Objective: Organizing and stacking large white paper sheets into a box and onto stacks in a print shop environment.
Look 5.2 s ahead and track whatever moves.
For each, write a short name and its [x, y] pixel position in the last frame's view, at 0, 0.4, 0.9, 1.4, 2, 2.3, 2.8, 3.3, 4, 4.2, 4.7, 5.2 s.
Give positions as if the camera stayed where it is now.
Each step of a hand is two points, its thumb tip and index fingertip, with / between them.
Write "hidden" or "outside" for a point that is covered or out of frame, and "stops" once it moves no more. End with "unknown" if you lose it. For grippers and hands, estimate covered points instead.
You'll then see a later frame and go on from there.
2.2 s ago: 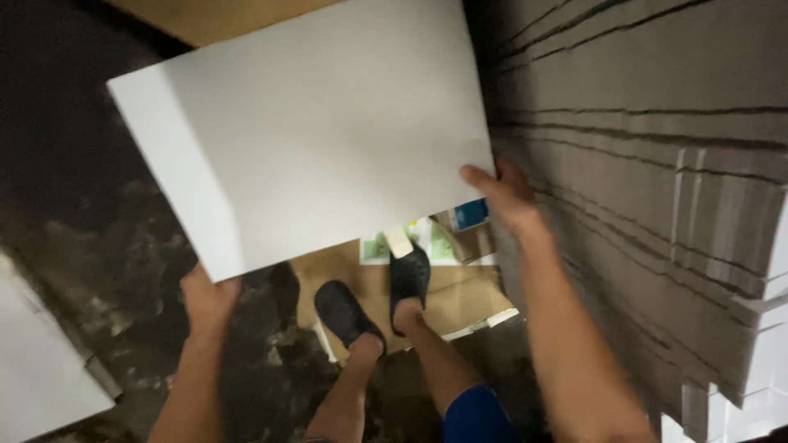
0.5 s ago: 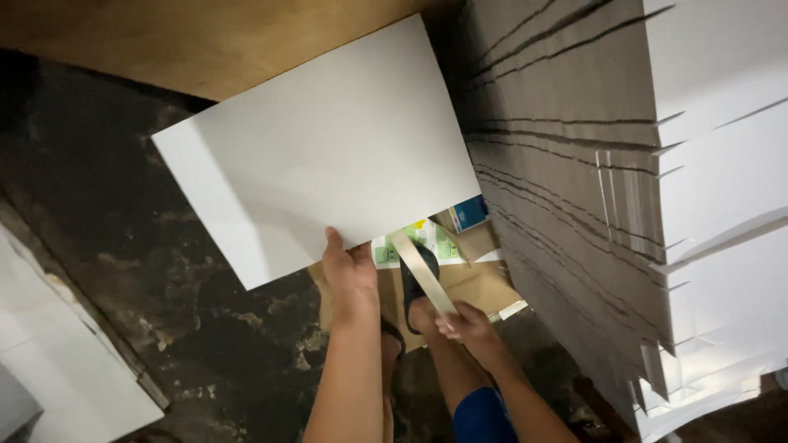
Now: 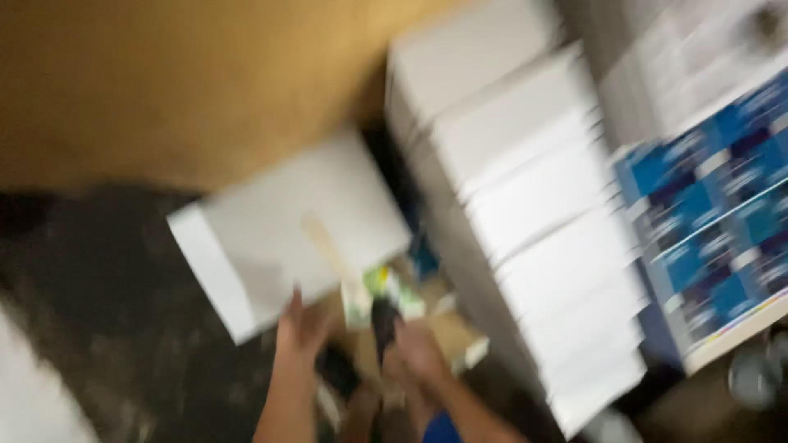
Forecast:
right hand: [396, 322]/[393, 330] [437, 368]/[433, 359] [460, 259]/[447, 246] outside outside outside outside outside outside outside outside outside

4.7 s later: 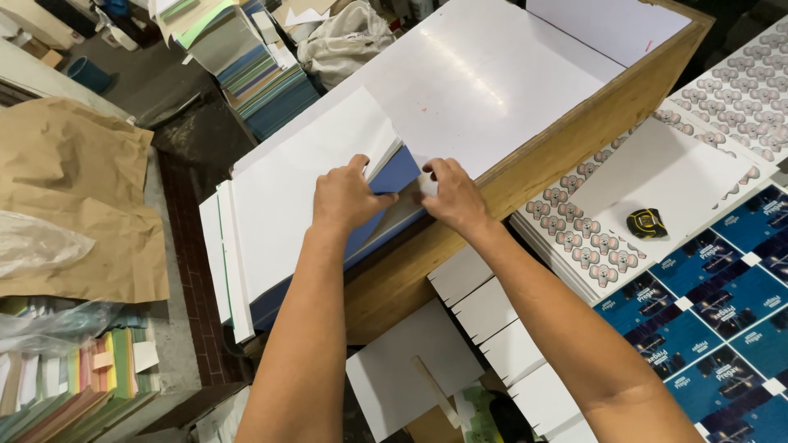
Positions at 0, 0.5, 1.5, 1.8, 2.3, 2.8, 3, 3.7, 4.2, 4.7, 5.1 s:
white paper batch with blue edges: [314, 197] [307, 196] [298, 200] [295, 194] [304, 188] [305, 205] [310, 206] [325, 196] [367, 196] [399, 183] [363, 210]
white strip with green edge: [234, 261] [234, 261] [234, 261] [234, 261] [234, 261] [234, 261] [234, 261] [221, 280] [199, 280] [230, 291] [230, 291]
left hand: [394, 202]/[364, 166] [394, 201]/[363, 167] [206, 292]/[231, 295] [214, 299]/[243, 303] [162, 360]/[219, 304] [214, 292]/[240, 288] [234, 295]/[247, 295] [246, 316]/[250, 316] [217, 314]/[223, 310] [266, 349]/[285, 352] [237, 285]/[290, 279]
right hand: [420, 200]/[431, 166] [405, 198]/[410, 171] [397, 198]/[396, 180] [397, 193]/[398, 179] [401, 186]/[409, 163] [396, 123]/[394, 152] [386, 122]/[387, 150] [387, 154]/[399, 157] [453, 150]/[473, 148] [505, 113]/[511, 135] [500, 85]/[495, 138]

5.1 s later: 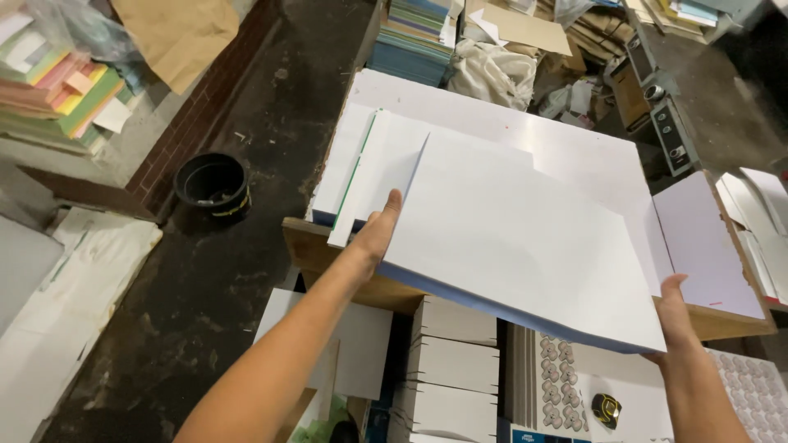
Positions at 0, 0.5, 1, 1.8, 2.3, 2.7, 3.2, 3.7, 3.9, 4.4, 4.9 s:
white paper batch with blue edges: [520, 240] [521, 249] [541, 265] outside [331, 375] [343, 360] [344, 348] [351, 340] [352, 340] [354, 345] [373, 346]
left hand: [398, 190]/[403, 219] [410, 174]/[417, 221] [438, 216]/[442, 231] outside [272, 377]/[273, 373] [284, 361]/[282, 360] [283, 380]/[269, 365] [284, 385]/[284, 367] [284, 386]/[284, 371] [287, 388]/[283, 371] [288, 385]/[291, 367]
right hand: [687, 271]/[619, 287] [656, 266]/[614, 282] [641, 306]/[633, 316] outside [381, 392]/[395, 394] [390, 366]/[402, 375] [387, 356]/[401, 359] [392, 359]/[402, 359] [396, 361]/[402, 359] [392, 365]/[403, 366] [390, 373]/[402, 376]

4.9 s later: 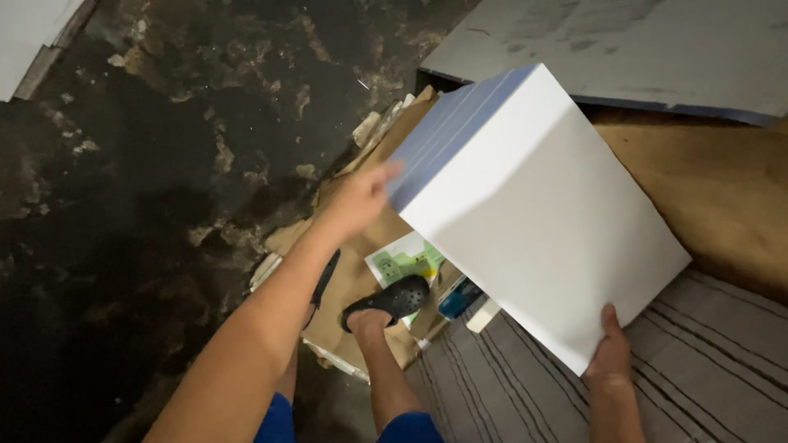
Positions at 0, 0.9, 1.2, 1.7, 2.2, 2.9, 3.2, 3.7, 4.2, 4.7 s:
flat wooden stick: [483, 316] [483, 316] [483, 316] [483, 316] [471, 331] [531, 263] stops
white paper batch with blue edges: [544, 219] [548, 208] [546, 212] [547, 209] [559, 200] [577, 211] [556, 202] [542, 201] [538, 200] [532, 198]
left hand: [389, 203]/[410, 172] [416, 203]/[423, 202] [411, 210]/[415, 206] [409, 193]/[408, 195] [466, 228]/[475, 225] [450, 174]/[431, 161] [486, 186]/[465, 162] [458, 188]/[446, 166] [452, 189]/[431, 166] [450, 193]/[432, 164]
right hand: [612, 304]/[602, 309] [601, 371]/[555, 361] [608, 359]/[581, 315] [557, 357]/[510, 326] [464, 360]/[455, 358] [523, 336]/[515, 326] [588, 346]/[580, 341] [579, 314]/[566, 310] [591, 325]/[561, 306] [571, 322]/[538, 304]

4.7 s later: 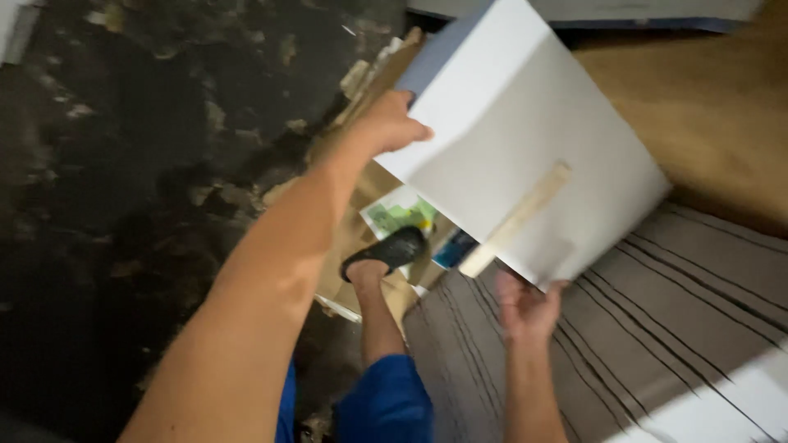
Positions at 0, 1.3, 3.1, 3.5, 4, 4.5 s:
white paper batch with blue edges: [523, 141] [601, 114] stops
left hand: [433, 137]/[416, 104] [278, 107]/[236, 20] outside unknown
right hand: [562, 279]/[530, 260] [537, 441]/[536, 419] [515, 389]/[522, 389] unknown

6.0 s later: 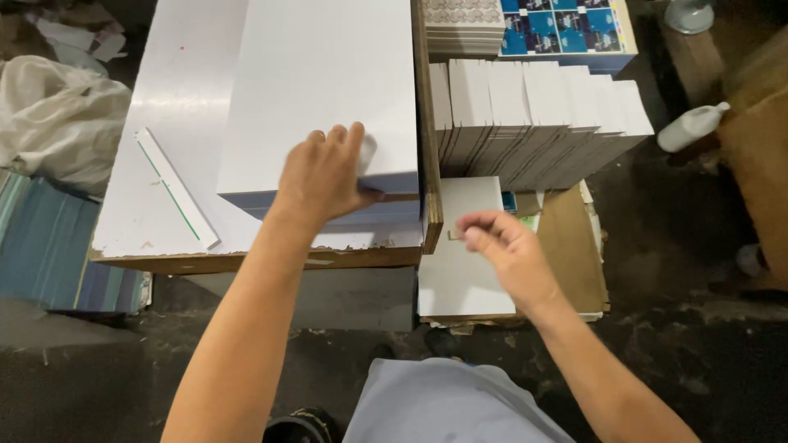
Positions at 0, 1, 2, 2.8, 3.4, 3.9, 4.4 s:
white paper batch with blue edges: [323, 86] [315, 80] [318, 74] [304, 77] [292, 86] [302, 93] [327, 186]
left hand: [376, 205]/[346, 135] [367, 188]/[336, 126] [364, 184]/[330, 140] [364, 193]/[322, 117] [285, 241]/[281, 222] [389, 240]/[343, 210] [244, 353]/[286, 301]
right hand: [468, 237]/[460, 227] [437, 185]/[426, 166] [403, 198]/[419, 165] [416, 107]/[381, 152] [352, 120]/[344, 116] [355, 138]/[354, 136] [422, 275]/[408, 265]

